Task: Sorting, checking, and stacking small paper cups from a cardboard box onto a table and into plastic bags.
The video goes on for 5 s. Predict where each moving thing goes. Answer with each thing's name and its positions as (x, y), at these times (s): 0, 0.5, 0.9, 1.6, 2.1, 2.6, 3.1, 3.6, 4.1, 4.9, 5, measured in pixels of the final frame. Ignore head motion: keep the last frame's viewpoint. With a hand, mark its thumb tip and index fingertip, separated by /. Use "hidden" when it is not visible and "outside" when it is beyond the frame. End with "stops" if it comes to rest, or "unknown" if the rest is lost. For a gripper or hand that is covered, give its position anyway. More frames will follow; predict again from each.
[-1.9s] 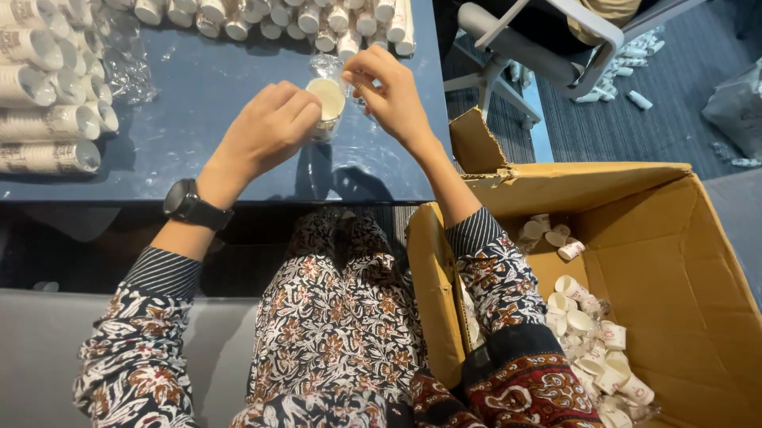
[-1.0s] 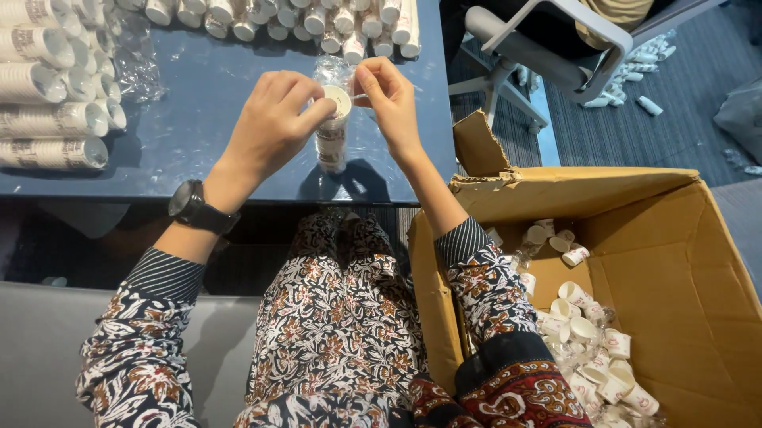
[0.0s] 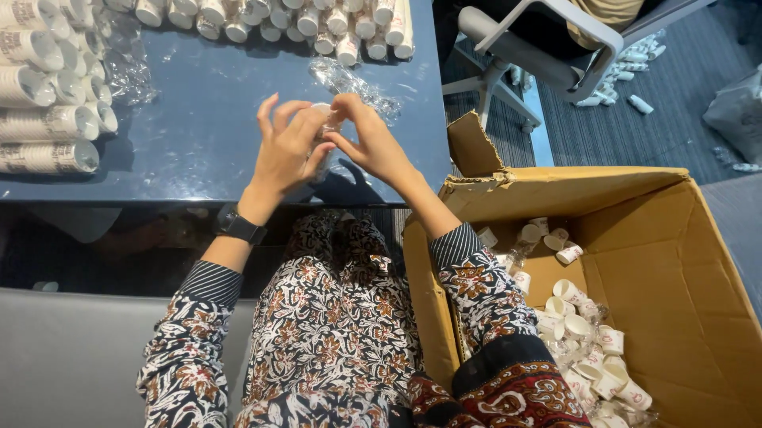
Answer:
plastic-wrapped stack of paper cups: (319, 143) (312, 150) (324, 170) outside outside hidden hidden hidden hidden hidden hidden
white paper cup with red print: hidden hidden hidden hidden hidden hidden (491, 251) (519, 266) (421, 202) (345, 164) (345, 164)
left hand: (336, 146)/(325, 118) (317, 153)/(307, 141) (329, 178)/(280, 129) outside (150, 33)/(152, 16) (428, 244)/(432, 214) (449, 307)/(461, 297) (451, 306)/(462, 286) (444, 228)/(444, 193) (323, 157)/(308, 141) (318, 155)/(305, 140)
right hand: (328, 140)/(334, 106) (316, 161)/(318, 145) (329, 174)/(324, 139) (332, 197)/(326, 178) (351, 182)/(346, 169) (555, 258)/(545, 261) (497, 266)/(495, 253) (510, 283)/(530, 253) (537, 345)/(569, 300) (510, 330)/(514, 323) (503, 325)/(503, 319)

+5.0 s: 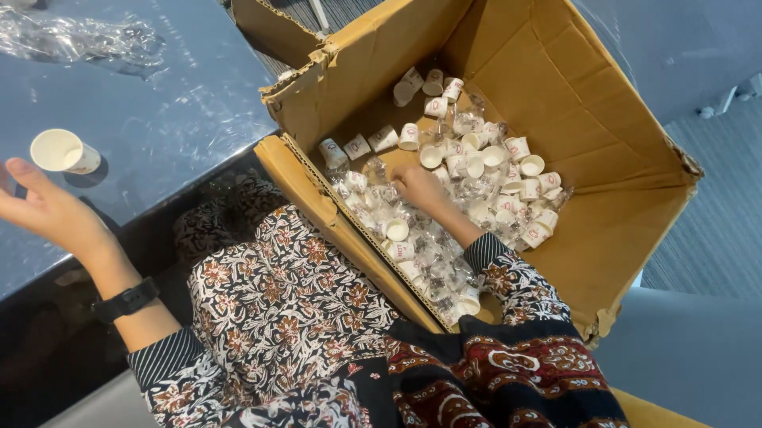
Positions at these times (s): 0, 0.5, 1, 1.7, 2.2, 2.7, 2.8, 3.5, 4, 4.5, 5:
white paper cup with red print: (64, 153) (64, 153) (64, 153) (64, 153) (64, 153) (64, 153) (54, 164) (76, 168) (73, 168) (136, 151) (209, 147)
white paper cup with red print: hidden hidden hidden hidden (410, 57) outside (7, 154) hidden hidden hidden hidden
white paper cup with red print: (452, 89) (452, 89) (452, 89) (452, 89) (452, 89) (452, 89) (452, 89) (446, 90) (442, 91) (332, 82) (209, 139)
left hand: (19, 170)/outside outside (8, 179)/outside (36, 204)/outside (36, 195)/outside (85, 170)/outside (91, 160)/outside (114, 169)/(45, 158) (116, 180)/(53, 161) (170, 170)/(129, 144) (254, 161)/(189, 106)
right hand: (399, 178)/(397, 172) (413, 146)/(415, 139) (398, 133)/(408, 130) (414, 95)/(418, 88) (405, 52)/(417, 65) (39, 150)/(38, 133) (37, 164)/(28, 143) (435, 62)/(434, 51) (438, 91)/(445, 80) (338, 103)/(357, 91) (232, 173)/(227, 146)

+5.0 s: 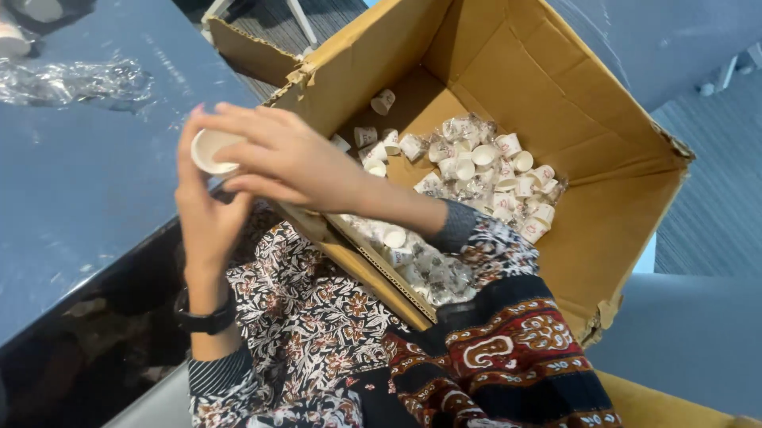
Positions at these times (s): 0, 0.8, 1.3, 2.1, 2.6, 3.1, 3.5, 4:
white paper cup with red print: (218, 157) (398, 186) (396, 167) (383, 177) (391, 179) (392, 173) (332, 227) (267, 245)
pair of white paper cups: hidden (407, 143) (426, 120) (407, 172) (408, 169) (411, 161) (356, 199) (292, 216)
left hand: (263, 170)/(198, 117) (397, 198)/(381, 190) (404, 185)/(393, 167) (391, 195)/(395, 151) (407, 196)/(398, 145) (410, 188)/(404, 134) (355, 229)/(336, 173) (299, 242)/(264, 191)
right hand: (240, 182)/(236, 155) (415, 140)/(410, 133) (436, 110)/(446, 106) (421, 161)/(429, 163) (404, 163)/(418, 167) (411, 153)/(425, 164) (358, 188)/(370, 196) (298, 202)/(313, 208)

